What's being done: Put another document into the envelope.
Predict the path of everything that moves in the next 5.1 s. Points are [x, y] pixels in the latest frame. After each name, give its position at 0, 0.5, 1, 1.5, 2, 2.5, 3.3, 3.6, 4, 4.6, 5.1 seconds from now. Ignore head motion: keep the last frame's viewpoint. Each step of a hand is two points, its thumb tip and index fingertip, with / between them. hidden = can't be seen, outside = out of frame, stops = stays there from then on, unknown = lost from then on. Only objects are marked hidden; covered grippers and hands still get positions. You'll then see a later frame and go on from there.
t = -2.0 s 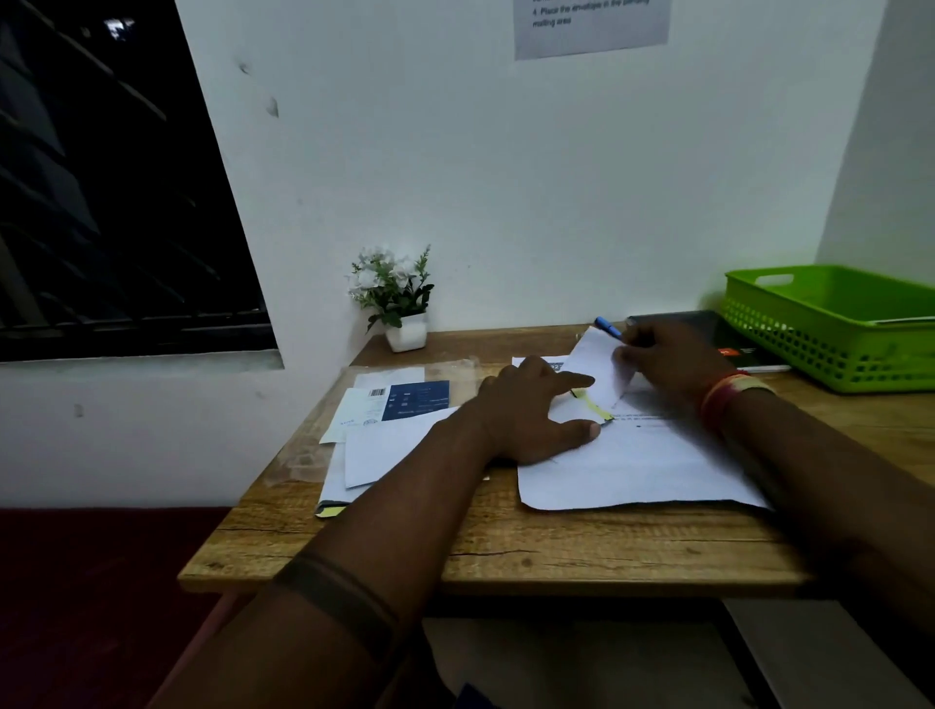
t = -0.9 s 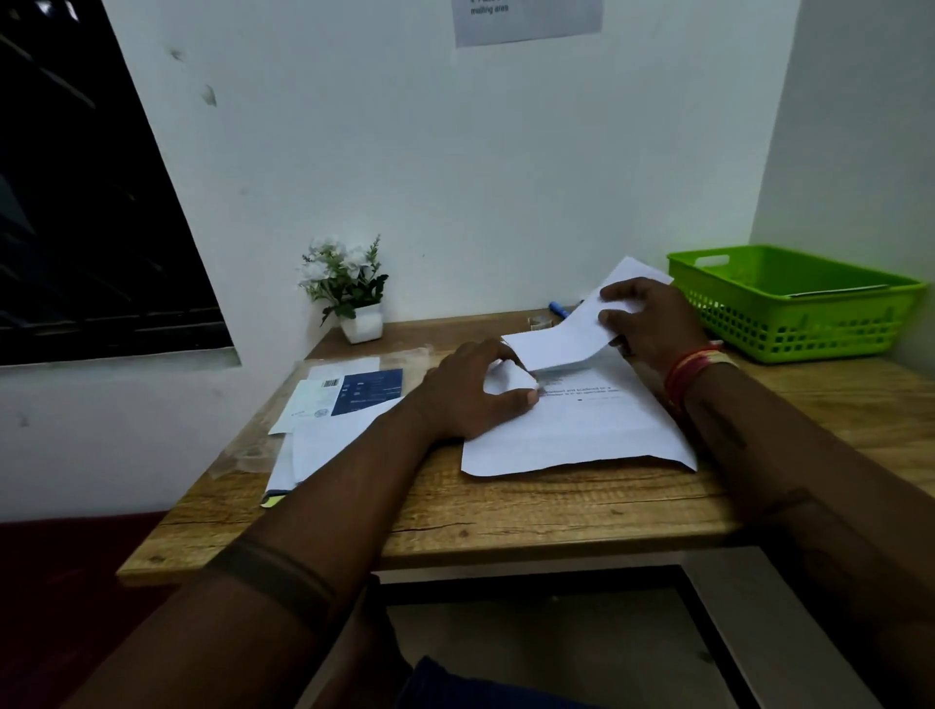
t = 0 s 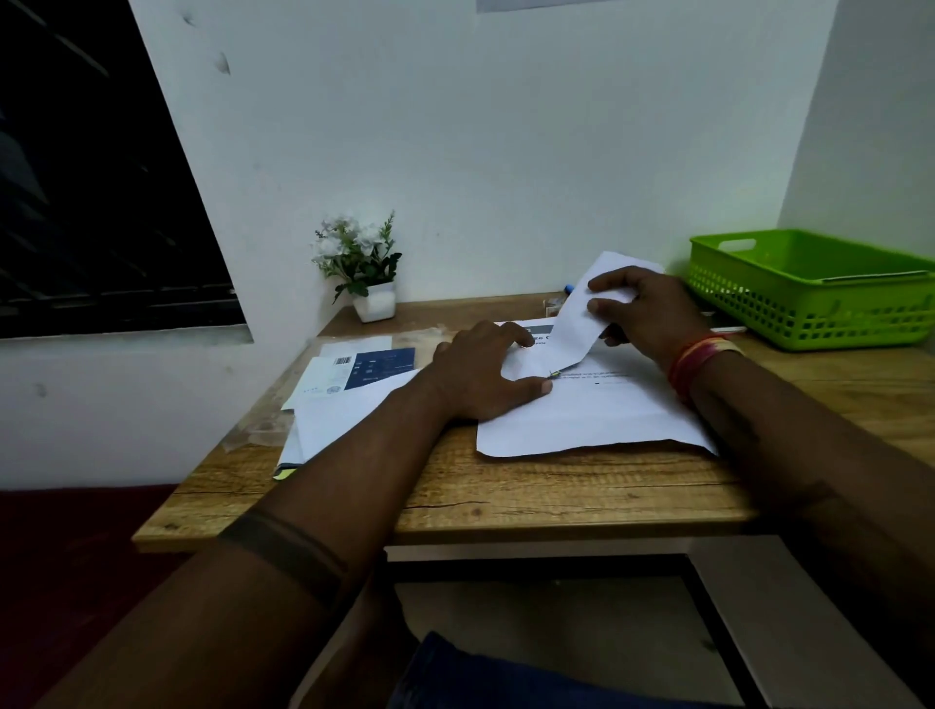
white envelope: [358, 408] [361, 409] [367, 406] [371, 407] [382, 404] stops
folded white document: [584, 314] [592, 318] [566, 339] [553, 336] [565, 345] [557, 341] hidden hidden hidden hidden hidden
left hand: [550, 381]/[530, 343] [555, 386]/[537, 340] [561, 385]/[546, 338] [561, 382]/[545, 334] [572, 383]/[554, 330] [578, 381]/[558, 325] [578, 381]/[555, 321] [582, 381]/[560, 323] [562, 366]/[552, 340] [549, 368]/[534, 343] [551, 368]/[530, 327]
right hand: [597, 304]/[597, 290] [618, 294]/[608, 285] [572, 328]/[572, 329] [553, 345]/[550, 328] [575, 342]/[571, 326] [555, 350]/[560, 332] [569, 328]/[561, 331] [560, 332]/[555, 336] [564, 342]/[572, 349] [549, 351]/[563, 351] [553, 356]/[574, 356]

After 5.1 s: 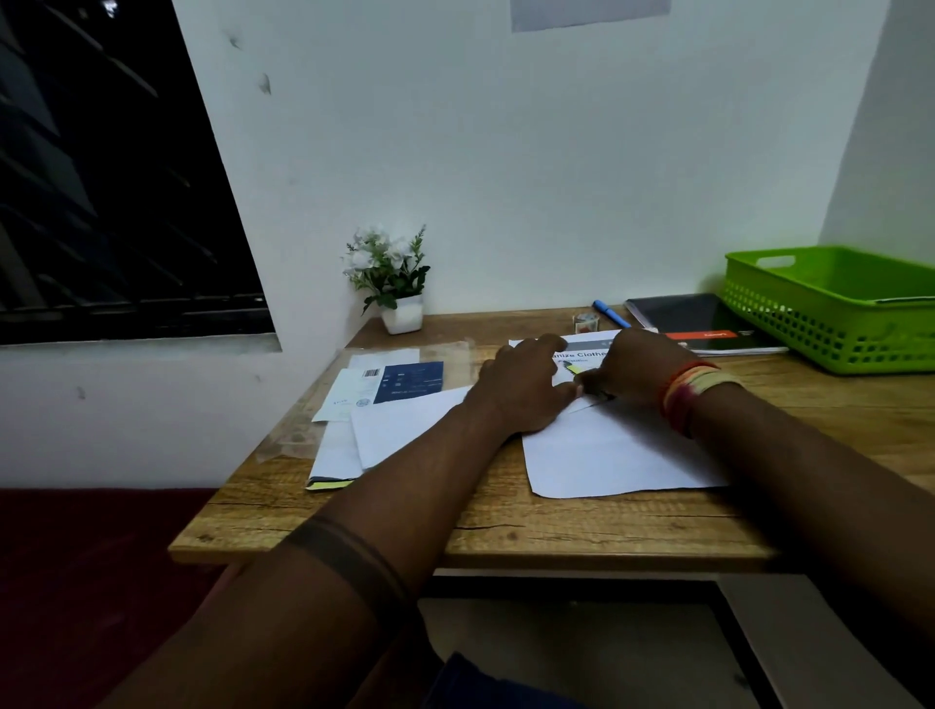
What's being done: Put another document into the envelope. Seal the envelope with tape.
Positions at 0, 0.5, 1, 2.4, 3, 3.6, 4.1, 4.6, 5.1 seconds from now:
white envelope: [413, 418] [414, 420] [416, 418] [423, 413] [476, 386] [638, 266] [738, 397] [646, 409] [670, 407]
left hand: [583, 387]/[562, 344] [582, 386]/[563, 343] [560, 381]/[574, 381] [566, 361]/[547, 366] [607, 247]/[594, 270] [582, 248]/[585, 249] [600, 391]/[599, 372] [615, 403]/[595, 372] [613, 406]/[596, 381]
right hand: [586, 374]/[608, 374] [595, 385]/[613, 386] [585, 371]/[596, 385] [598, 393]/[614, 392] [628, 266]/[633, 277] [682, 315]/[657, 244] [611, 420]/[599, 399] [666, 401]/[671, 368] [712, 397]/[727, 367]

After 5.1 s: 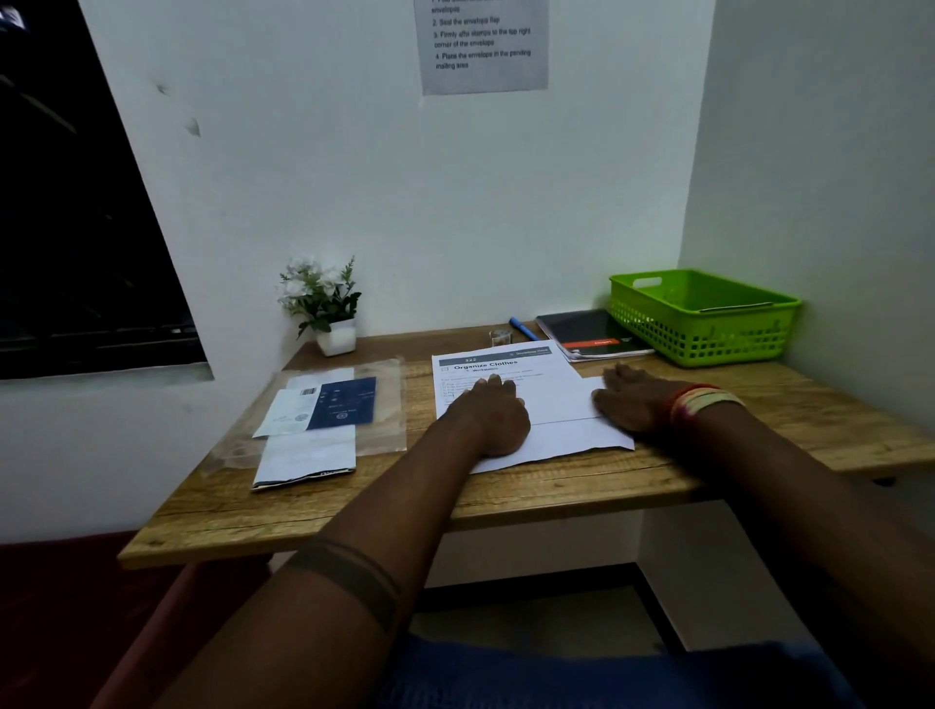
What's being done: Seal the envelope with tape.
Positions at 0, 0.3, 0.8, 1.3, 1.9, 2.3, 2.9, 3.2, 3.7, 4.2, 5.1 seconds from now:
white envelope: [562, 401] [558, 399] [534, 408] [534, 408] [534, 408] [534, 408] [534, 408] [578, 398] [600, 403] stops
small postage stamp: [500, 335] [500, 335] [496, 337] [491, 327] [487, 323] [484, 308] [518, 309] [592, 351] [627, 379] [632, 379] [640, 382]
left hand: [517, 403]/[506, 384] [512, 390]/[507, 402] [479, 350]/[485, 357] [488, 327]/[483, 326] [487, 320]/[483, 325] [488, 313]/[487, 317] [510, 326]/[514, 338] [586, 369]/[587, 373] [594, 388]/[611, 378] stops
right hand: [594, 391]/[607, 366] [590, 371]/[592, 370] [507, 339]/[503, 332] [498, 334]/[499, 337] [509, 337]/[506, 342] [489, 303]/[494, 319] [518, 312]/[518, 313] [591, 344]/[596, 352] [627, 378]/[629, 379] [627, 383]/[634, 367] [643, 381]/[628, 365]

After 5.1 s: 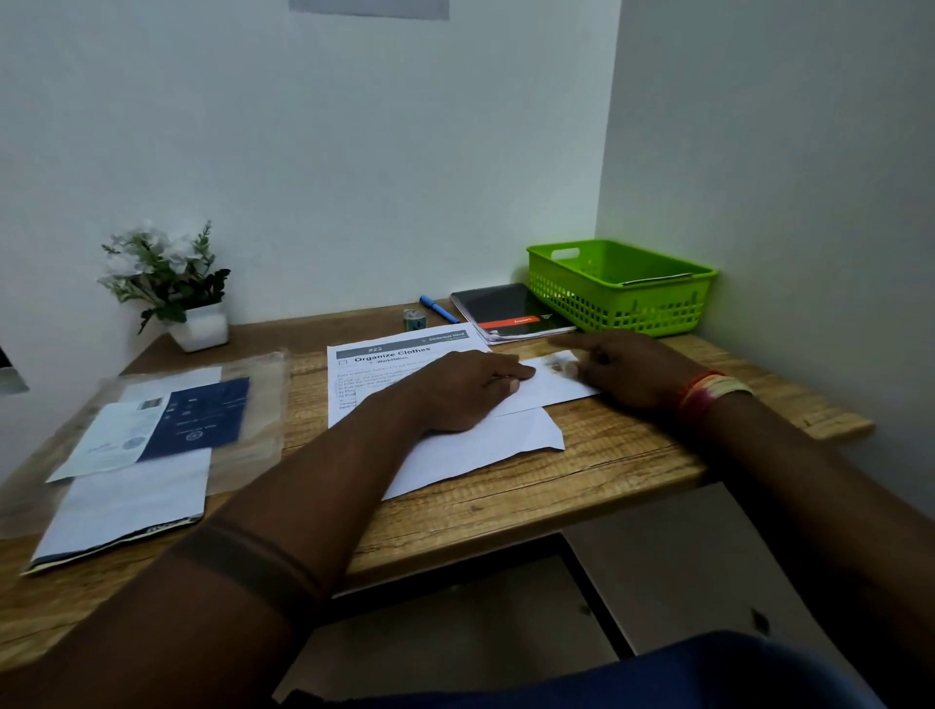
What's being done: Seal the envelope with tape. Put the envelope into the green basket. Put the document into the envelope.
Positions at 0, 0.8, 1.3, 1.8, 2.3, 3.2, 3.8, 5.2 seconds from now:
white envelope: [523, 390] [522, 393] [521, 387] [519, 383] [637, 264] hidden hidden hidden
printed paper sheet: [450, 441] [450, 441] [450, 441] [450, 441] [450, 441] [396, 422] [371, 441] [364, 432]
small postage stamp: [564, 365] [559, 365] [556, 366] [575, 356] [712, 279] hidden hidden hidden
left hand: [513, 376]/[533, 363] [514, 377]/[531, 363] [517, 378]/[526, 363] [517, 354]/[534, 345] [611, 296]/[632, 283] [532, 411]/[482, 385] [502, 409]/[510, 418] [474, 398]/[481, 383]
right hand: [568, 364]/[551, 346] [587, 376]/[554, 363] [575, 363]/[580, 342] [592, 360]/[606, 367] [717, 298]/[722, 298] [552, 318]/[557, 360] [566, 401]/[576, 402] [479, 376]/[496, 382]

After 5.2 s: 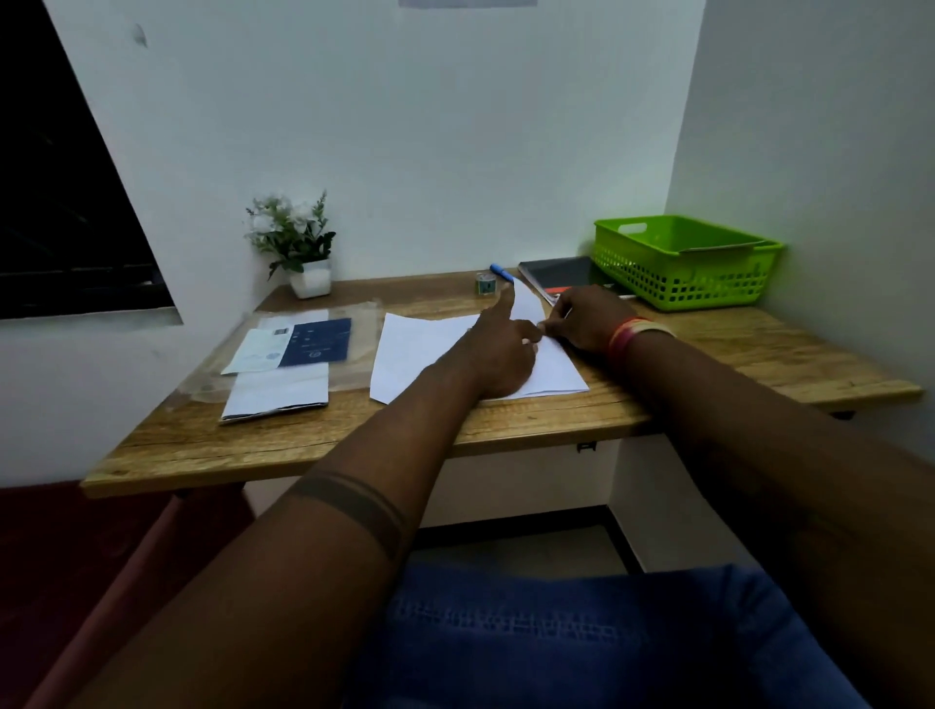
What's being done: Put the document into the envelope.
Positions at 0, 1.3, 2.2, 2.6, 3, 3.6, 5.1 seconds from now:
printed paper sheet: [453, 339] [453, 338] [495, 364] [502, 357] [504, 353] [468, 353] [480, 357]
left hand: [535, 342]/[541, 332] [529, 343]/[538, 333] [510, 327]/[517, 319] [515, 324]/[512, 310] [513, 323]/[503, 308] [472, 267]/[481, 283] [473, 320]/[478, 306]
right hand: [540, 325]/[555, 333] [563, 338]/[551, 333] [526, 299]/[528, 305] [518, 298]/[534, 303] [512, 277]/[519, 293] [485, 306]/[481, 304] [501, 339]/[515, 324]

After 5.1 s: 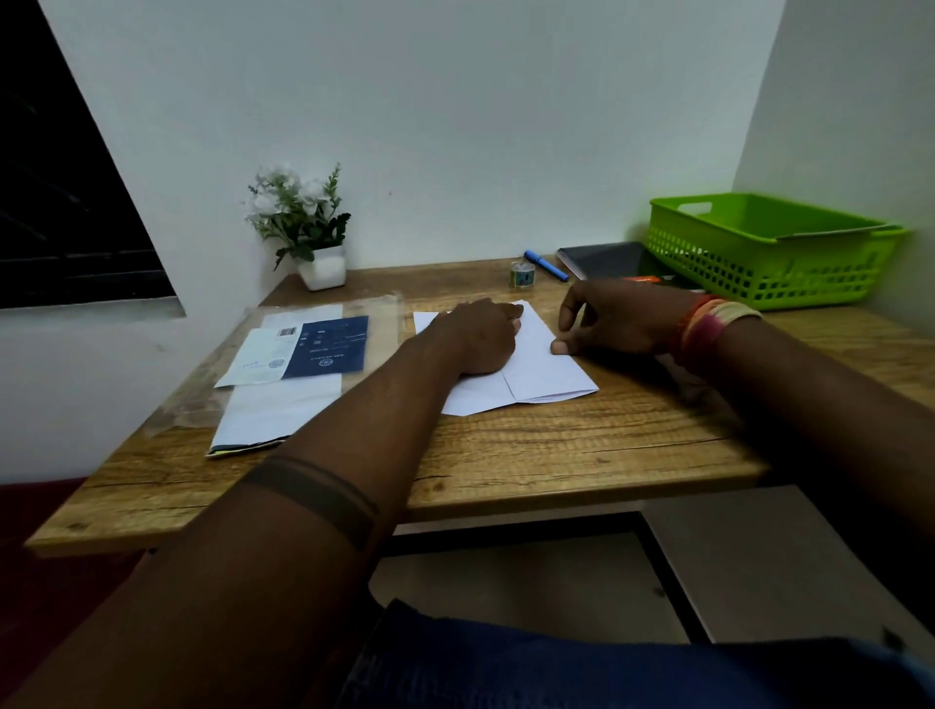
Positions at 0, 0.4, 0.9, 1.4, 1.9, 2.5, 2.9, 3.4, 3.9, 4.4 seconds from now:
printed paper sheet: [519, 364] [518, 360] [519, 364] [522, 368] [526, 368] [532, 363] [543, 352] [495, 351] [504, 343] [510, 353]
left hand: [511, 320]/[515, 302] [510, 320]/[513, 303] [511, 322]/[514, 305] [522, 320]/[510, 308] [526, 321]/[514, 317] [531, 319]/[517, 312] [531, 318]/[526, 308] [489, 263]/[504, 296] [493, 308]/[475, 257] [501, 322]/[501, 305]
right hand: [549, 346]/[564, 327] [588, 387]/[561, 349] [551, 317]/[528, 311] [523, 303]/[530, 304] [534, 297]/[540, 304] [537, 303]/[549, 290] [554, 241]/[554, 260] [505, 306]/[511, 307] [510, 319]/[509, 316] [510, 318]/[516, 316]

